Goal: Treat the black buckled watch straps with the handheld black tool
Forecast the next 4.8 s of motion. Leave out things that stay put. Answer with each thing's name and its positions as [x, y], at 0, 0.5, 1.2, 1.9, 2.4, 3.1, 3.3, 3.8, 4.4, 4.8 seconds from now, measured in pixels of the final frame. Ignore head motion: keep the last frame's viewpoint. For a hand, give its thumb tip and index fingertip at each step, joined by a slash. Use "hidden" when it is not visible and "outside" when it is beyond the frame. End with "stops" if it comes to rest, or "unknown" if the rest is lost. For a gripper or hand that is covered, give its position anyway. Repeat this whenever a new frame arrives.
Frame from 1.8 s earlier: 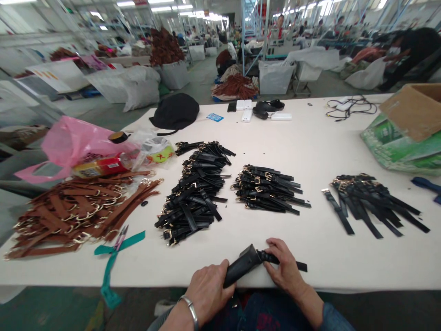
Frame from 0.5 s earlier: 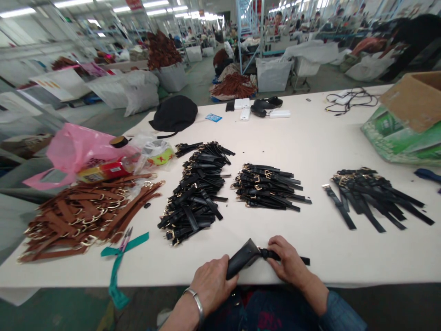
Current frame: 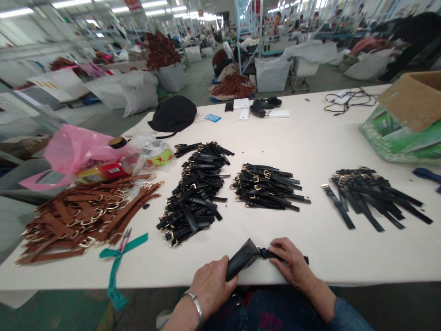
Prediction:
right hand: [273, 260]/[268, 251] [270, 258]/[270, 260] [269, 251]/[265, 250] [271, 258]/[263, 247] [270, 258]/[264, 247] [270, 258]/[264, 247] [271, 258]/[265, 247] [271, 258]/[266, 247] [278, 260]/[273, 252] [277, 256]/[271, 257]

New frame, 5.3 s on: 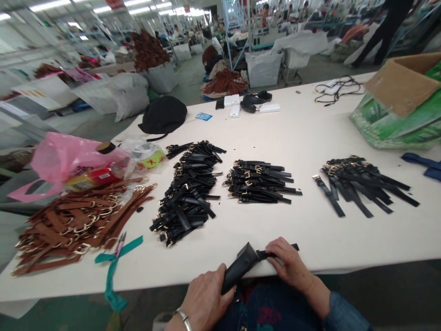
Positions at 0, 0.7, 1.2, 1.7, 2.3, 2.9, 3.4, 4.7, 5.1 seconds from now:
black handheld trimmer tool: [237, 268] [249, 262] [241, 273] [229, 264] [229, 273] [236, 268] [237, 270] [244, 266] [226, 266]
left hand: [234, 287]/[228, 278] [246, 278]/[240, 273] [236, 291]/[230, 281] [226, 282]/[221, 275] [227, 293]/[222, 285] [234, 284]/[229, 279] [234, 290]/[228, 281] [240, 284]/[234, 277] [225, 281]/[219, 280]
right hand: [272, 259]/[266, 255] [273, 260]/[268, 247] [274, 259]/[268, 249] [274, 259]/[269, 249] [271, 259]/[266, 251] [270, 257]/[265, 251] stops

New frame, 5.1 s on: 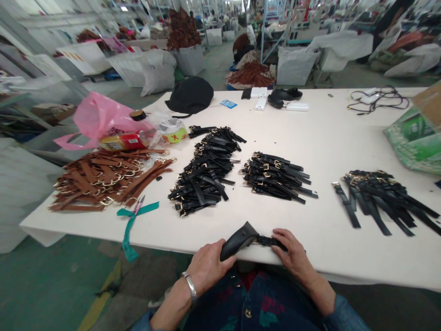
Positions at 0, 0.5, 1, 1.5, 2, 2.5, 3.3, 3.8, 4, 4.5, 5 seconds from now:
black handheld trimmer tool: [235, 244] [239, 252] [242, 250] [241, 252] [238, 258] [238, 260] [246, 246] [257, 247] stops
black buckled watch strap: [277, 243] [278, 246] [280, 245] [279, 245] [271, 232] [272, 238] [278, 238] stops
left hand: [234, 256]/[227, 254] [235, 267]/[228, 262] [238, 265]/[233, 258] [236, 267]/[232, 261] [232, 275]/[229, 266] [233, 278]/[231, 266] [241, 260]/[235, 251] [250, 257]/[244, 250] [252, 256]/[245, 250] [248, 251]/[242, 246] [252, 257]/[244, 248]
right hand: [276, 248]/[272, 237] [276, 249]/[271, 238] [272, 241]/[269, 241] [270, 240]/[271, 242] [268, 237]/[265, 237] [267, 243]/[264, 245] [269, 237]/[267, 238] [270, 231]/[267, 234] [273, 232]/[268, 232] [278, 242]/[271, 229] [278, 239]/[271, 226]

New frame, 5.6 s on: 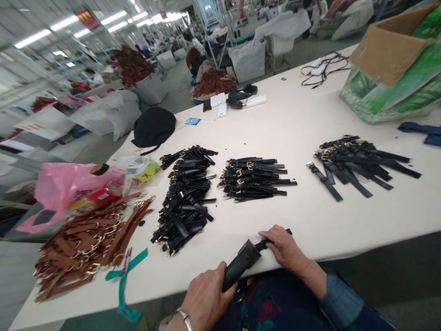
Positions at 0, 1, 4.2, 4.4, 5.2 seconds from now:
black handheld trimmer tool: [238, 267] [243, 253] hidden [212, 267] [216, 261]
black buckled watch strap: hidden hidden [250, 199] [245, 217] [257, 235]
left hand: [232, 283]/[227, 275] [240, 269]/[234, 266] unknown
right hand: [269, 244]/[259, 235] [270, 243]/[259, 233] [255, 198]/[254, 200] [255, 218]/[254, 223] [254, 239]/[251, 235]

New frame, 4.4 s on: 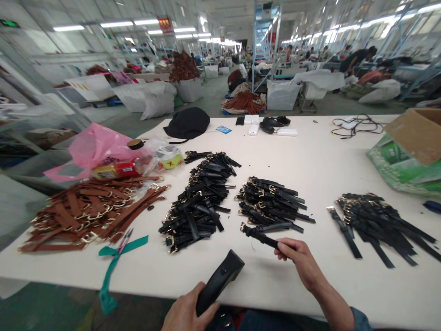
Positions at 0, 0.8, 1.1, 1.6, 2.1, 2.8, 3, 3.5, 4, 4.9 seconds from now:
black handheld trimmer tool: [219, 281] [224, 276] [223, 286] [233, 283] [231, 283] [232, 282] [231, 282] [236, 282] [232, 282] [236, 276]
black buckled watch strap: [267, 240] [268, 263] [269, 273] [268, 272] [267, 271] stops
left hand: [213, 301]/[209, 297] [220, 293]/[213, 281] [215, 304]/[212, 293] [227, 299]/[221, 291] [223, 299]/[219, 291] [224, 298]/[220, 291] [224, 298]/[219, 291] [226, 298]/[223, 287] [224, 297]/[219, 289] [230, 293]/[224, 284]
right hand: [279, 244]/[274, 250] [265, 267]/[261, 261] [268, 279]/[262, 272] [263, 277]/[259, 269] [262, 276]/[260, 278] [258, 265]/[254, 261] [260, 276]/[254, 268] [263, 274]/[254, 268] [260, 271]/[256, 270] [261, 267]/[257, 269]

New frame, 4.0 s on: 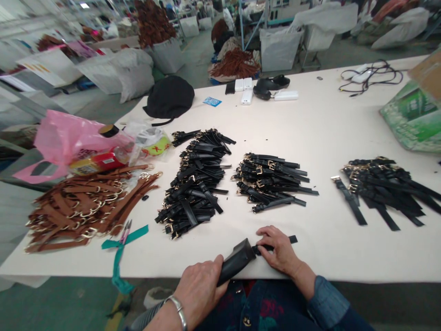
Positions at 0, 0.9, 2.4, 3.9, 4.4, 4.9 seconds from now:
black handheld trimmer tool: [234, 263] [237, 256] [228, 258] [245, 268] [249, 258] [240, 269]
left hand: [226, 279]/[221, 270] [232, 274]/[226, 265] [224, 275]/[218, 267] [236, 287]/[232, 272] [244, 273]/[237, 265] [233, 285]/[227, 274]
right hand: [261, 248]/[258, 247] [263, 244]/[258, 247] [271, 252]/[261, 247] [266, 245]/[263, 247] [270, 243]/[263, 239] [273, 247]/[266, 246]

